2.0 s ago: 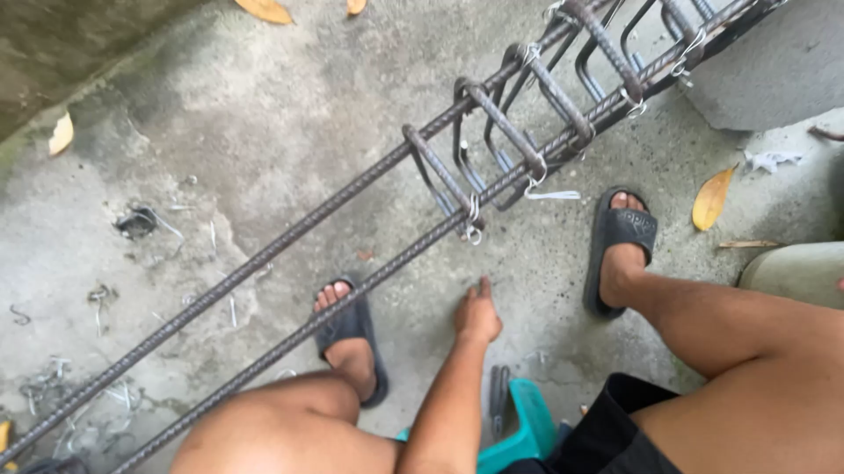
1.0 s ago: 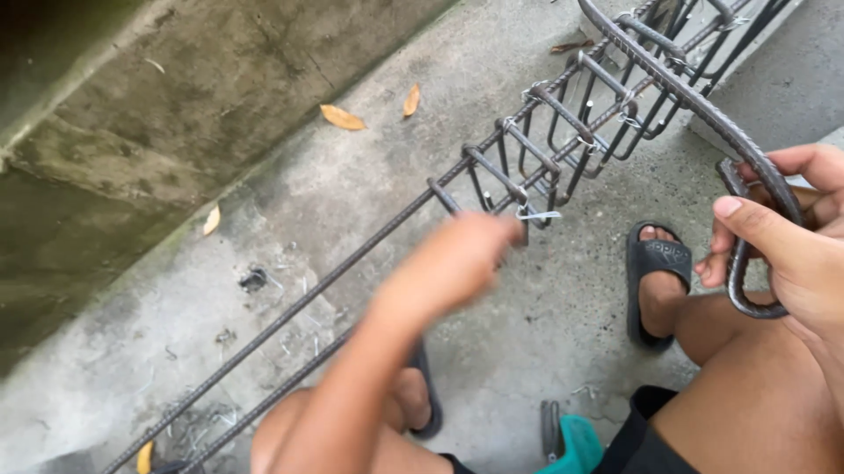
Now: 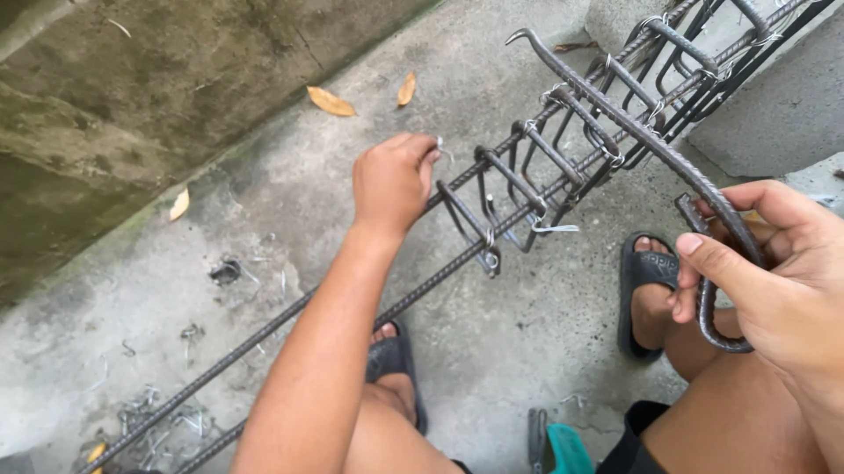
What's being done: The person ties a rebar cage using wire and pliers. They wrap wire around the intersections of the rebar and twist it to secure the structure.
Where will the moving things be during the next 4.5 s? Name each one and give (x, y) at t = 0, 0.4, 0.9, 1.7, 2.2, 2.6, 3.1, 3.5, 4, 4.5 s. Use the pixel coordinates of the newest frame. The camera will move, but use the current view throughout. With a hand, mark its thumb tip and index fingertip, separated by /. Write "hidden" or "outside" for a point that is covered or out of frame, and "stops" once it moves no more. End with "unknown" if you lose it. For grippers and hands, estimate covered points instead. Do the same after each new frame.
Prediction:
bent rebar tying hook: (655, 145) (649, 146) (651, 159) (644, 161) (648, 158) (643, 162) (641, 161) (637, 166) (634, 163) (593, 250)
short piece of tie wire: (443, 149) hidden hidden hidden hidden hidden hidden hidden hidden (440, 166)
left hand: (435, 155)/(437, 149) (424, 174)/(435, 171) (439, 167)/(449, 160) (425, 188)/(438, 181) (414, 186)/(433, 181) (428, 169)/(433, 173) (426, 185)/(436, 182) (442, 166)/(443, 172) (433, 166)/(454, 162) (422, 175)/(451, 166)
right hand: (678, 237)/(709, 220) (675, 235)/(705, 224) (675, 246)/(690, 231) (667, 247)/(685, 230) (671, 247)/(697, 231) (670, 249)/(688, 235) (671, 250)/(689, 229) (665, 251)/(677, 239) (666, 250)/(680, 235) (659, 310)/(652, 265)

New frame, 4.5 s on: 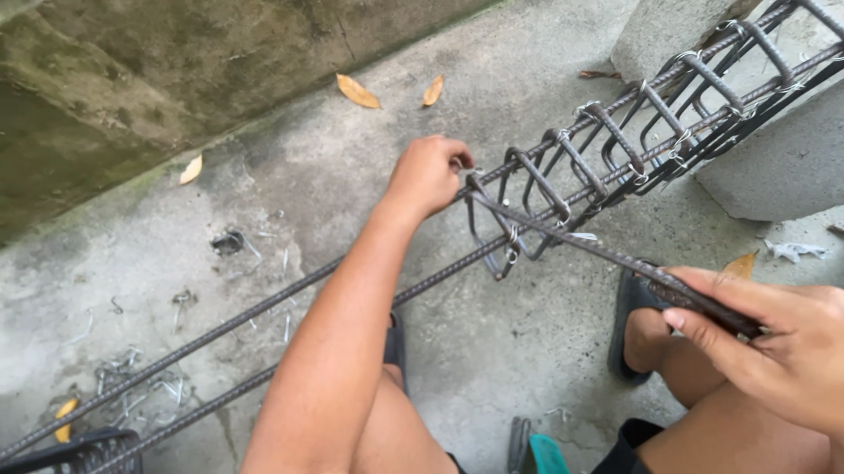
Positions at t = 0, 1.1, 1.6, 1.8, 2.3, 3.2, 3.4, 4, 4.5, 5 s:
bent rebar tying hook: (613, 255) (598, 257) (597, 235) (595, 235) (589, 227) (591, 217) (588, 217) (588, 219) (592, 211) (606, 219)
left hand: (445, 172)/(473, 167) (441, 155)/(445, 162) (453, 145)/(457, 151) (462, 146)/(470, 151) (442, 160)/(453, 163) (417, 166)/(427, 174) (416, 151)/(428, 161) (464, 149)/(463, 151) (473, 163)/(470, 159) (459, 156)/(448, 171)
right hand: (673, 316)/(669, 274) (663, 315)/(656, 276) (655, 299)/(663, 263) (651, 290)/(659, 258) (645, 286)/(652, 249) (644, 284)/(651, 249) (641, 284)/(645, 251) (642, 288)/(650, 249) (644, 288)/(651, 249) (654, 292)/(658, 253)

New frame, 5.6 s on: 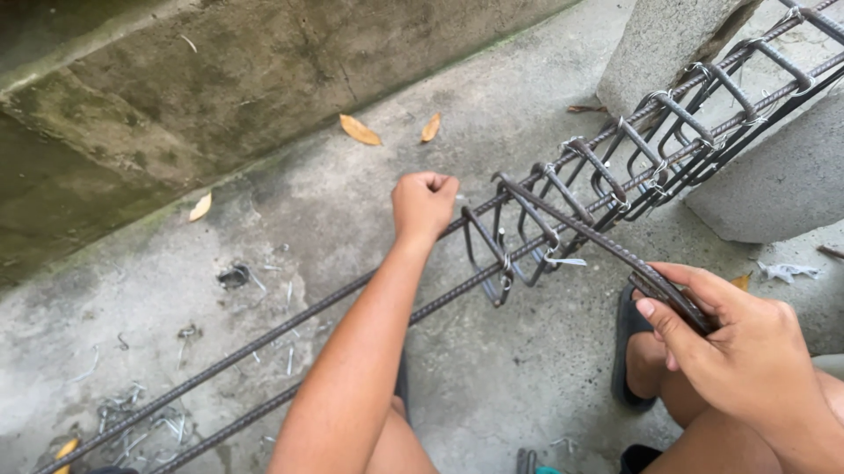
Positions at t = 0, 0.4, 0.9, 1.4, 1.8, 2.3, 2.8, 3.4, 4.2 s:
bent rebar tying hook: (607, 244) (600, 243) (599, 247) (601, 249) (618, 246) (619, 248) (615, 229) (626, 215) (617, 156)
left hand: (451, 183)/(450, 203) (433, 171)/(422, 200) (467, 206)/(463, 213) (464, 236)/(468, 226) (463, 237)/(461, 230) (468, 236)/(459, 232) (461, 234)/(460, 234) (457, 235)/(465, 233) (451, 235)/(461, 235)
right hand: (650, 306)/(651, 269) (647, 307)/(649, 270) (644, 308)/(645, 271) (643, 314)/(646, 273) (648, 301)/(647, 266) (644, 290)/(635, 249) (637, 263)/(620, 236) (655, 246)/(637, 219) (643, 178)/(624, 154)

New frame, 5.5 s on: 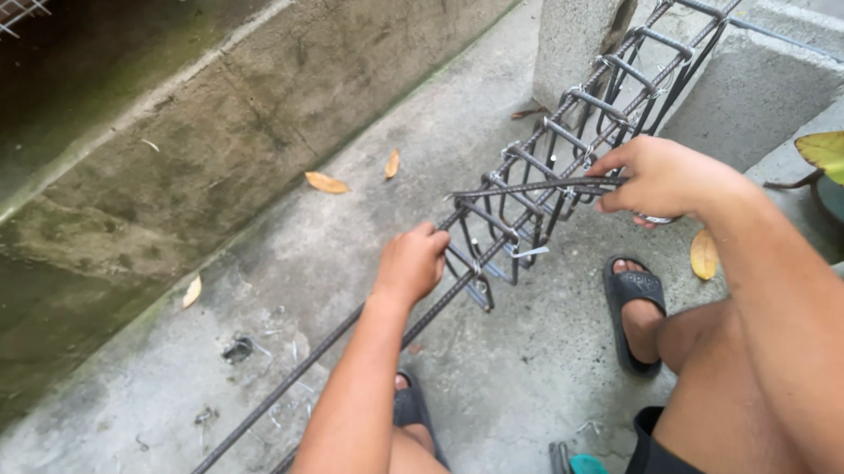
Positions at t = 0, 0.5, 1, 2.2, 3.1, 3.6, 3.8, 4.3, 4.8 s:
bent rebar tying hook: (557, 183) (560, 164) (558, 171) (558, 173) (557, 185) (558, 188) (555, 183) (572, 179) (565, 210)
short piece of tie wire: (447, 199) (456, 204) (455, 212) (449, 215) (446, 221) (452, 220) (451, 219) hidden hidden
left hand: (440, 253)/(438, 252) (444, 249)/(445, 247) (441, 251)/(447, 246) (441, 216)/(439, 216) (444, 206)/(442, 210) (450, 217)/(449, 213) (450, 224)/(449, 218) (442, 230)/(440, 231) (440, 213)/(438, 229)
right hand: (599, 210)/(589, 182) (614, 179)/(591, 147) (629, 168)/(581, 154) (632, 182)/(581, 158) (625, 207)/(594, 176) (606, 212)/(587, 179) (598, 207)/(584, 182) (611, 207)/(601, 186) (601, 229)/(587, 210)

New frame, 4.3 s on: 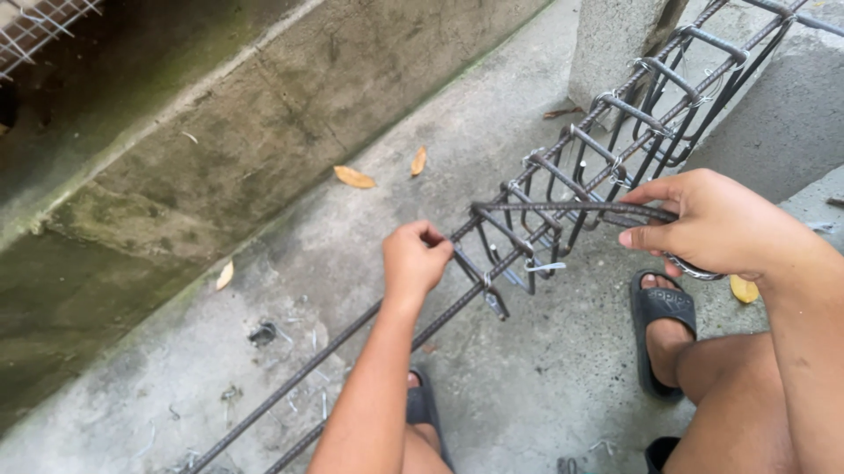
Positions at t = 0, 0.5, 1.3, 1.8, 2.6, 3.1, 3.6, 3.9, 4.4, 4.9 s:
bent rebar tying hook: (583, 205) (572, 239) (549, 298) (540, 301) (480, 213) (447, 185) (442, 261) (454, 309) (489, 317) (509, 304)
left hand: (447, 245)/(444, 245) (445, 229)/(441, 245) (451, 232)/(449, 242) (450, 226)/(448, 229) (447, 227)/(445, 228) (448, 227)/(444, 230) (446, 225)/(445, 227) (449, 226)/(446, 227) (455, 232)/(450, 232) (449, 233)/(450, 236)
right hand: (622, 240)/(615, 215) (608, 265)/(597, 241) (564, 352)/(572, 318) (606, 440)/(558, 339) (462, 63)/(466, 107) (416, 72)/(412, 84) (427, 171)/(454, 189) (549, 269)/(548, 305) (544, 364)/(566, 368) (573, 333)/(597, 338)

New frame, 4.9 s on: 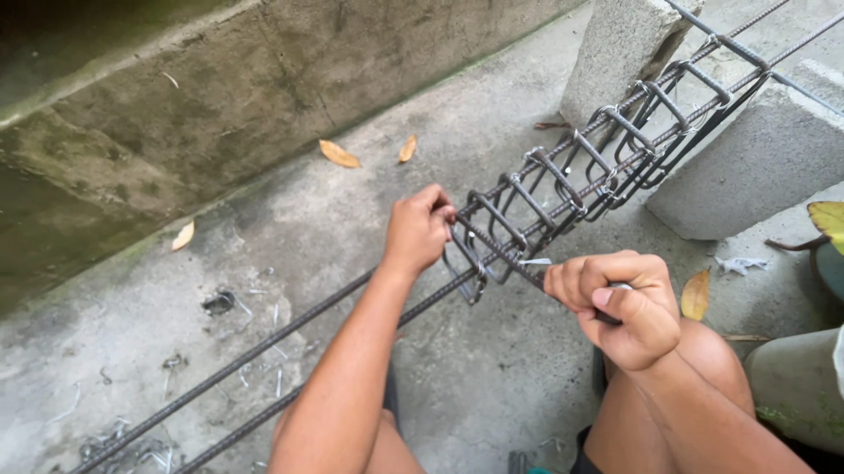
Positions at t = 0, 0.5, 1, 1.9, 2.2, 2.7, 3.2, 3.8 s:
bent rebar tying hook: (527, 275) (538, 273) (540, 274) (544, 282) stops
left hand: (448, 214)/(450, 216) (448, 212)/(452, 215) (439, 208)/(448, 227) (454, 251)/(459, 260) (447, 239)/(450, 249) (437, 228)/(436, 237) (432, 222)/(442, 227) (466, 267)/(453, 269)
right hand: (593, 304)/(609, 313) (624, 298)/(628, 314) (618, 314)/(627, 320) (608, 312)/(641, 339) (587, 314)/(634, 334) (595, 340)/(638, 341) (611, 338)/(646, 337) (630, 339)/(636, 333)

